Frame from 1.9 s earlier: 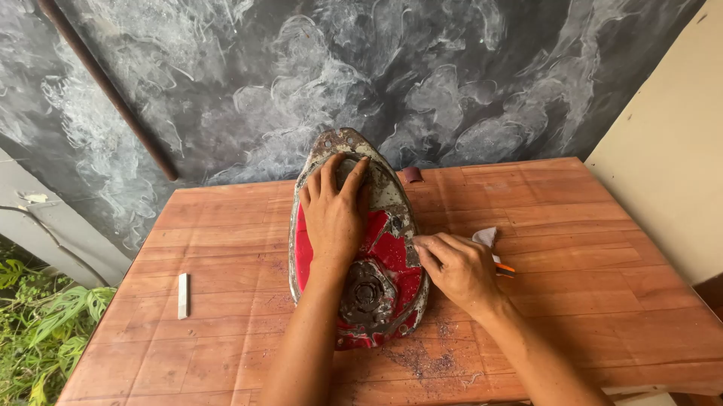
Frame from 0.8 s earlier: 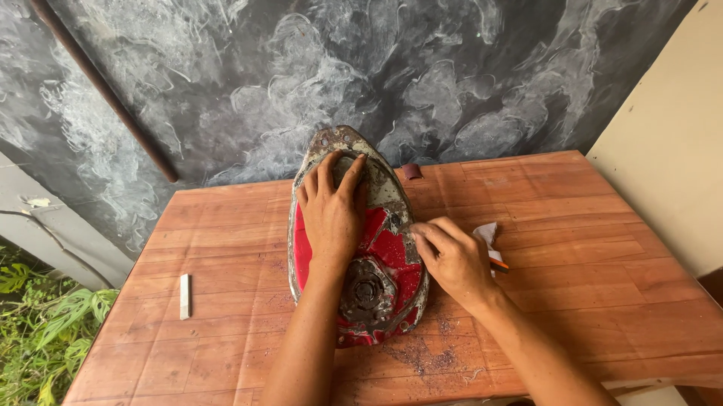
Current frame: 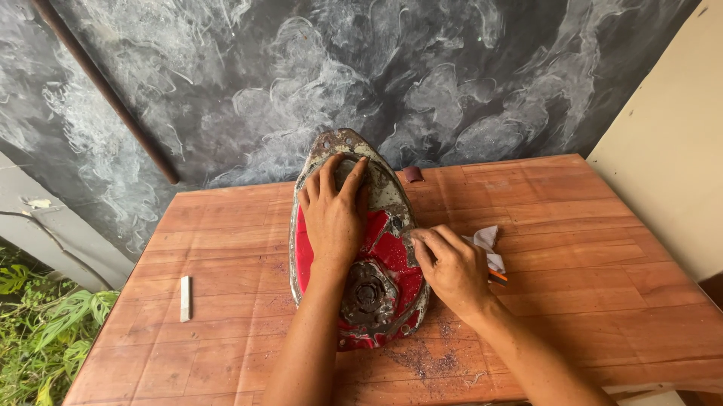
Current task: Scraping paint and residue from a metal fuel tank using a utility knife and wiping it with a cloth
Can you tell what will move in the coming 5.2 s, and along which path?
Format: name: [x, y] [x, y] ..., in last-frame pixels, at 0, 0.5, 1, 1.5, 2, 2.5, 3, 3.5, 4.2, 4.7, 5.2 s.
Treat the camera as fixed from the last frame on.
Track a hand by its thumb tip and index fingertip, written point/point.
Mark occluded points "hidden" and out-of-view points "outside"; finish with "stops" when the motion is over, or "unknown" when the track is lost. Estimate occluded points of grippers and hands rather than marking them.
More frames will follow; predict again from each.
orange utility knife: [460, 256] [460, 259] [461, 252] [458, 254] [457, 259] [465, 263] [467, 264] [468, 263] [469, 258] [471, 256] [475, 257]
right hand: [417, 241]/[413, 237] [418, 247]/[413, 243] [416, 243]/[409, 240] [412, 242]/[407, 237] [415, 243]/[410, 238] [421, 250]/[416, 244] [422, 253]/[416, 248] [423, 258]/[415, 255] [424, 246]/[418, 240] [427, 246]/[423, 240] [431, 249]/[426, 244]

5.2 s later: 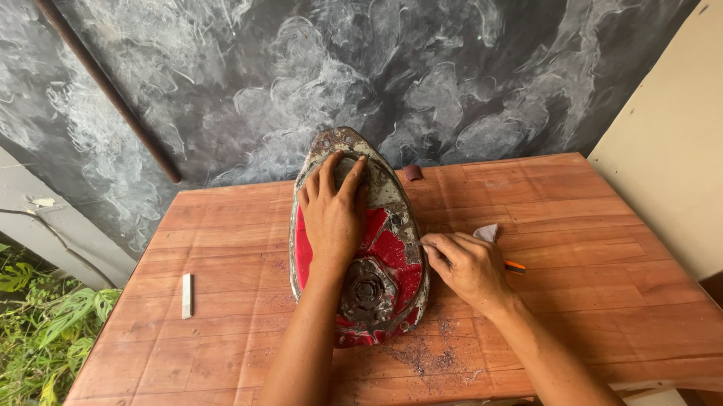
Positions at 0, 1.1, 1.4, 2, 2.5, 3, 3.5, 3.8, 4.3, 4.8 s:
right hand: [430, 246]/[424, 241] [427, 248]/[420, 245] [427, 246]/[419, 243] [425, 244]/[418, 239] [424, 244]/[417, 239] [423, 244]/[416, 238] [425, 248]/[416, 243] [422, 244]/[415, 239] [423, 240]/[416, 235] [420, 234]/[413, 228]

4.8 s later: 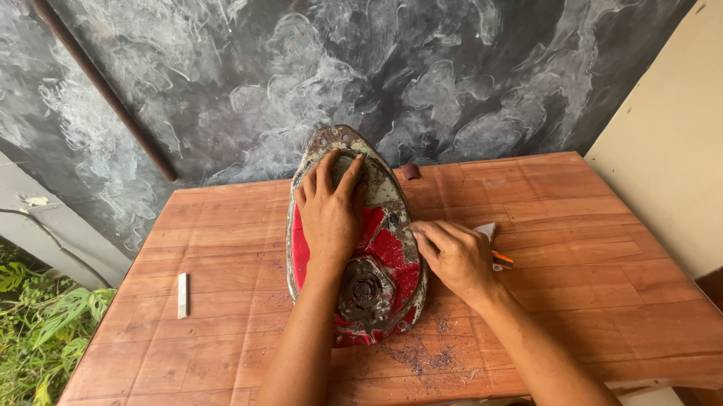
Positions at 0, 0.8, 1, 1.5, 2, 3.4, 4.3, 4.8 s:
right hand: [419, 233]/[411, 228] [419, 230]/[409, 227] [417, 234]/[410, 230] [416, 231]/[408, 227] [419, 221]/[409, 214] [416, 221]/[407, 216] [414, 216]/[408, 211] [415, 221]/[406, 217]

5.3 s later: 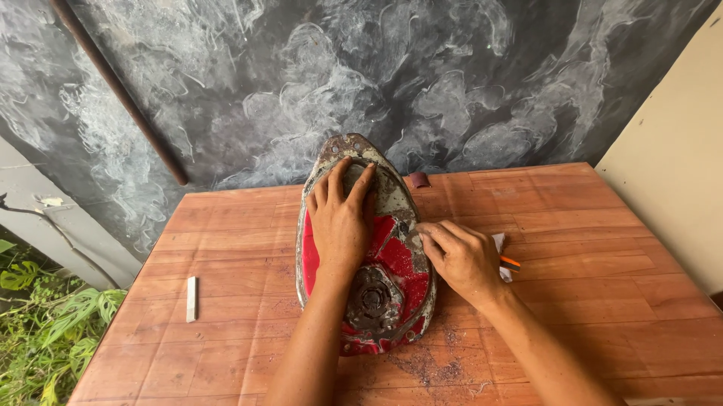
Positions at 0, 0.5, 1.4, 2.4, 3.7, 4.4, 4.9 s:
orange utility knife: [469, 246] [466, 244] [467, 241] [464, 236] [477, 264] stops
right hand: [424, 233]/[417, 228] [423, 229]/[415, 223] [425, 226]/[416, 222] [423, 222]/[413, 217] [434, 258]/[425, 253] [431, 257]/[425, 252] [430, 250]/[424, 245]

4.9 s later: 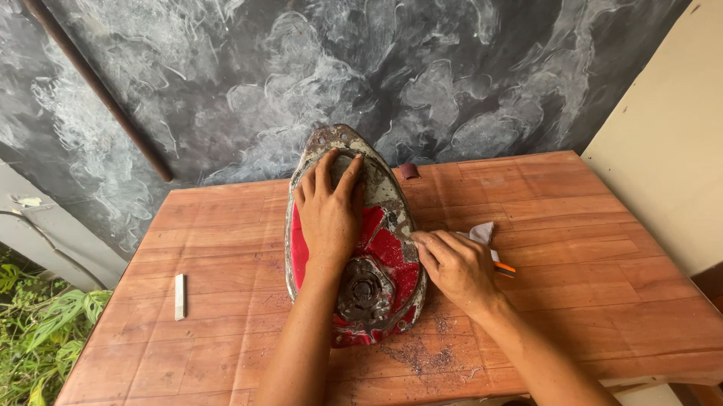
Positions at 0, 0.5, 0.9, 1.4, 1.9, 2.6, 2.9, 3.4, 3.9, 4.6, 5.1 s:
orange utility knife: [464, 253] [464, 257] [463, 258] [460, 253] [460, 256] [460, 255] [455, 240] [466, 314] [466, 314] [466, 314] hidden
white cloth: [480, 236] [480, 236] [480, 236] [480, 236] [480, 236] [480, 236] [480, 236] [449, 253] [393, 207] [455, 262] [373, 287]
right hand: [419, 240]/[412, 235] [419, 246]/[411, 241] [418, 249]/[411, 243] [418, 243]/[411, 236] [416, 246]/[408, 242] [415, 248]/[409, 243] [437, 240]/[428, 225] [445, 261]/[446, 238] [419, 213]/[403, 197] [472, 235]/[457, 214] [398, 301]/[383, 300]

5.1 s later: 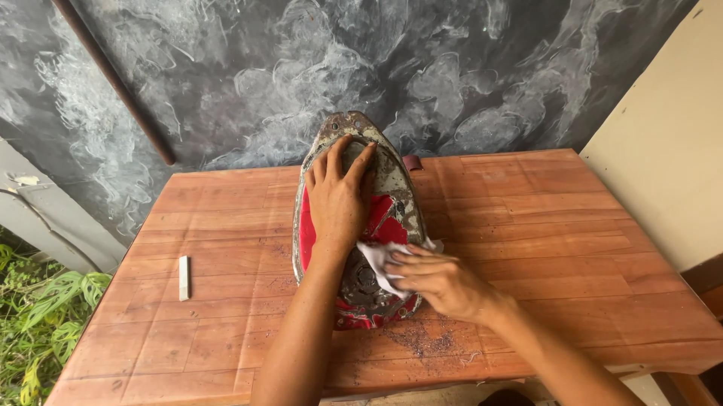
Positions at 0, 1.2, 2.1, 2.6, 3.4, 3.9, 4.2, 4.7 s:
orange utility knife: hidden [477, 268] [410, 216] [424, 231] [455, 239] [470, 250] stops
white cloth: [391, 265] [465, 234] stops
right hand: [404, 286]/[389, 285] [469, 276]/[464, 254] [369, 243]/[368, 242] [376, 255]/[377, 252] [419, 242]/[409, 234] [429, 261]/[417, 252] [431, 266]/[420, 266] [429, 268]/[419, 264]

